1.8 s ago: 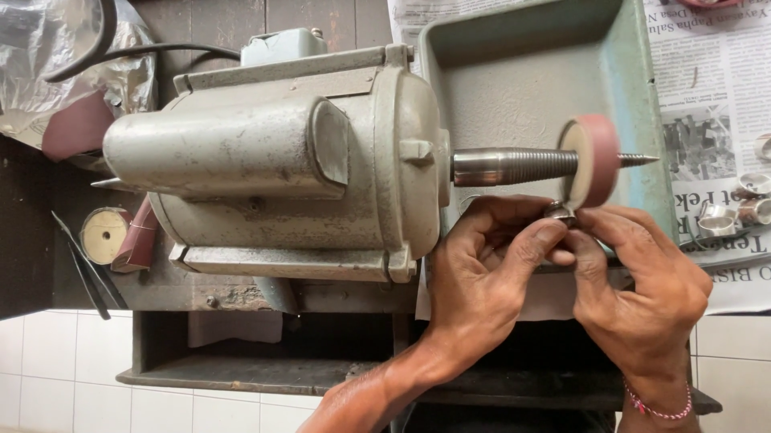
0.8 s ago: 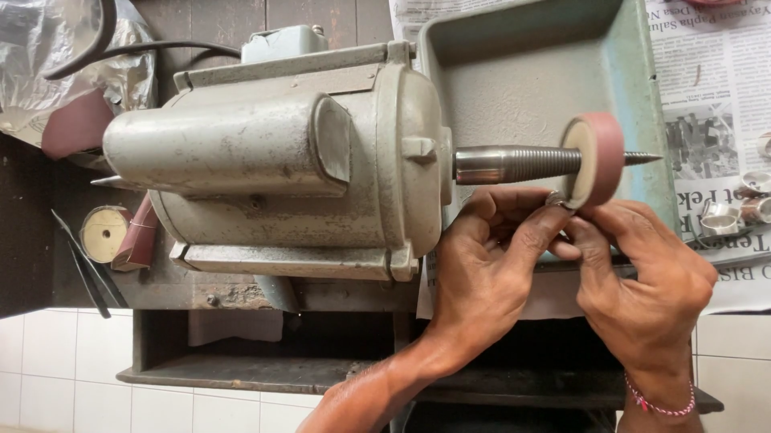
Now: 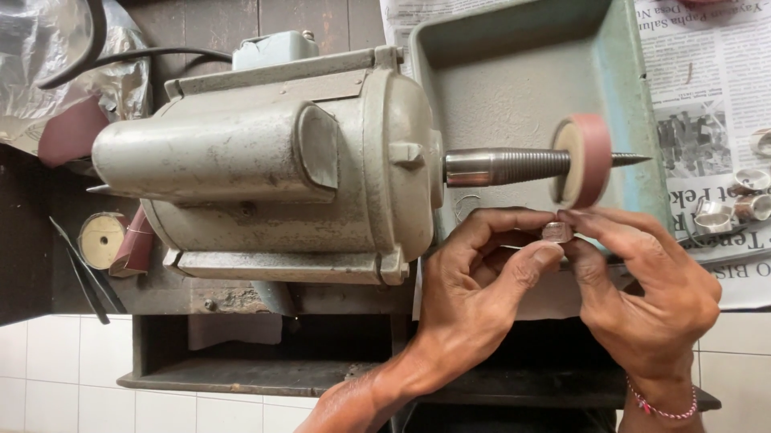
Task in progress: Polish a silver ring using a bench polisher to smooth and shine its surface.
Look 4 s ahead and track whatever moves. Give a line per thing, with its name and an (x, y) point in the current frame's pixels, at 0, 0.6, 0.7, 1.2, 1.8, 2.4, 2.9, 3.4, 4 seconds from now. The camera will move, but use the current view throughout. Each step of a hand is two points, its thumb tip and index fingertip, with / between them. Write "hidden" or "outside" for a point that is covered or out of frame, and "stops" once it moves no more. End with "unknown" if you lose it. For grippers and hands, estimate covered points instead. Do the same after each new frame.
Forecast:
wide silver ring: (555, 232) (552, 221) (552, 218) (553, 210) (552, 206) (560, 230) (558, 225) (552, 212) (549, 206)
left hand: (550, 248)/(548, 222) (543, 236)/(537, 217) (545, 233)/(542, 214) (548, 220)/(546, 204) (549, 218)/(545, 206) (562, 249)/(555, 237) (556, 242)/(553, 219) (552, 226)/(548, 210) (549, 220)/(551, 206)
right hand: (574, 227)/(576, 220) (568, 228)/(572, 212) (570, 228)/(573, 215) (572, 217)/(572, 215) (571, 214)/(569, 214) (568, 242)/(578, 233) (583, 235)/(578, 230) (577, 221)/(572, 221) (577, 214)/(571, 215)

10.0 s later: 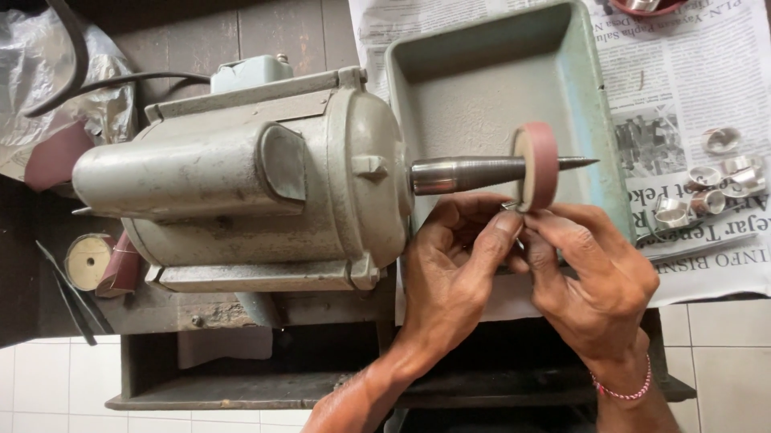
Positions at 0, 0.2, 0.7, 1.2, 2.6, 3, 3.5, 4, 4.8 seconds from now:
wide silver ring: (511, 207) (512, 207) (536, 230) (538, 228) (528, 212) (533, 240) (539, 245) stops
left hand: (510, 217)/(512, 205) (513, 217)/(512, 205) (535, 250)/(525, 218) (537, 247)/(526, 206) (520, 219)/(517, 210) (528, 250)/(526, 228) (542, 267)/(524, 231) (545, 266)/(534, 233) (543, 259)/(527, 225)
right hand: (533, 223)/(529, 216) (531, 225)/(529, 217) (554, 234)/(550, 229) (560, 228)/(552, 224) (544, 216)/(540, 214) (555, 236)/(554, 231) (558, 241)/(565, 241) (559, 241)/(562, 244) (557, 244)/(556, 236)

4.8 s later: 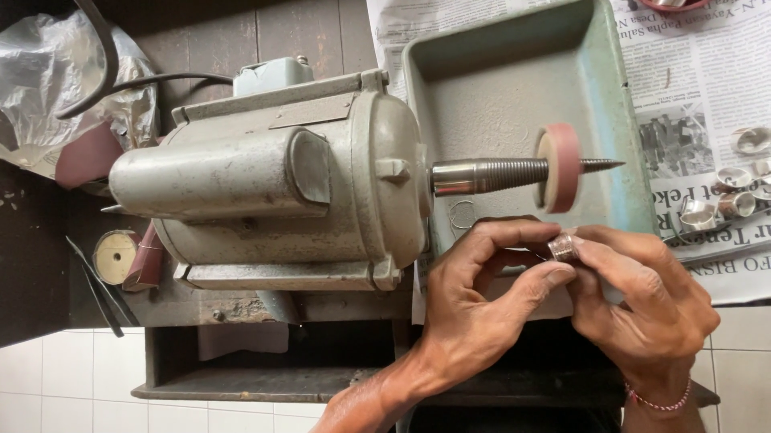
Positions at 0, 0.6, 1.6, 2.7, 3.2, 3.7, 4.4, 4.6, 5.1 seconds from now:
wide silver ring: (563, 248) (548, 240) (541, 214) (540, 214) (542, 218) (539, 210) (542, 221) (548, 235) (550, 242)
left hand: (567, 269)/(550, 233) (538, 253)/(544, 229) (533, 221)/(528, 214) (535, 222)/(531, 215) (534, 227)/(529, 218) (536, 219)/(535, 214) (536, 233)/(533, 222) (541, 252)/(536, 234) (545, 257)/(537, 224)
right hand: (580, 252)/(579, 244) (564, 247)/(566, 239) (558, 220)/(552, 218) (557, 218)/(551, 216) (558, 220)/(552, 213) (555, 219)/(547, 217) (562, 227)/(557, 215) (567, 239)/(562, 226) (568, 242)/(562, 226)

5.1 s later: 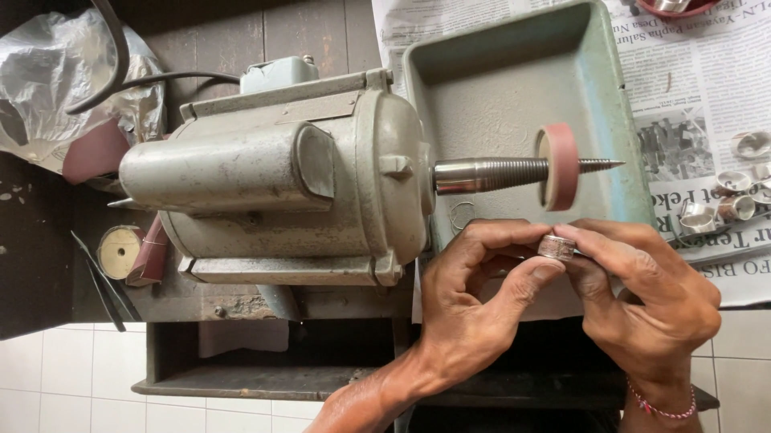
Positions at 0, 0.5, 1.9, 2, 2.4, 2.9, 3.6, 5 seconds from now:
wide silver ring: (555, 248) (553, 244) (553, 235) (549, 237) (551, 242) (554, 245) (551, 239) (565, 230)
left hand: (550, 263)/(542, 230) (545, 256)/(539, 232) (547, 252)/(541, 226) (543, 252)/(537, 229) (546, 257)/(545, 234) (553, 267)/(544, 233) (553, 259)/(548, 231) (567, 252)/(552, 228)
right hand: (573, 248)/(567, 232) (572, 244)/(564, 234) (572, 241)/(564, 239) (577, 239)/(565, 238) (568, 253)/(573, 235) (572, 244)/(575, 238) (578, 246)/(574, 247) (590, 226)/(589, 229)

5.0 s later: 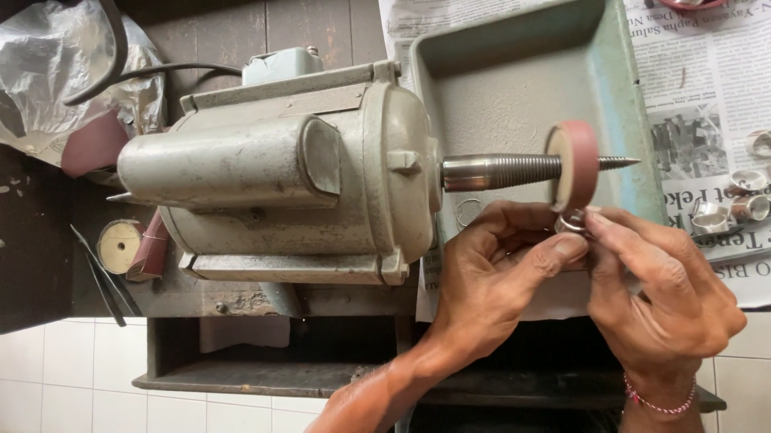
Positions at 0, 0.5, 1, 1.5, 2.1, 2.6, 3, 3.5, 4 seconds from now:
wide silver ring: (572, 223) (573, 219) (571, 214) (575, 224) (581, 237) (577, 220) (573, 219) (570, 216) hidden
left hand: (574, 245)/(559, 221) (574, 234)/(569, 215) (572, 222)/(578, 205) (572, 210)/(582, 197) (574, 258)/(579, 226) (568, 234)/(573, 214) (564, 227)/(573, 210) (557, 218)/(573, 206) (551, 209)/(574, 200)
right hand: (598, 219)/(598, 221) (611, 211)/(598, 215) (595, 205)/(595, 207) (577, 195)/(592, 200) (596, 239)/(605, 245) (596, 222)/(601, 221) (589, 217)/(599, 213) (579, 203)/(596, 206) (568, 201)/(588, 203)

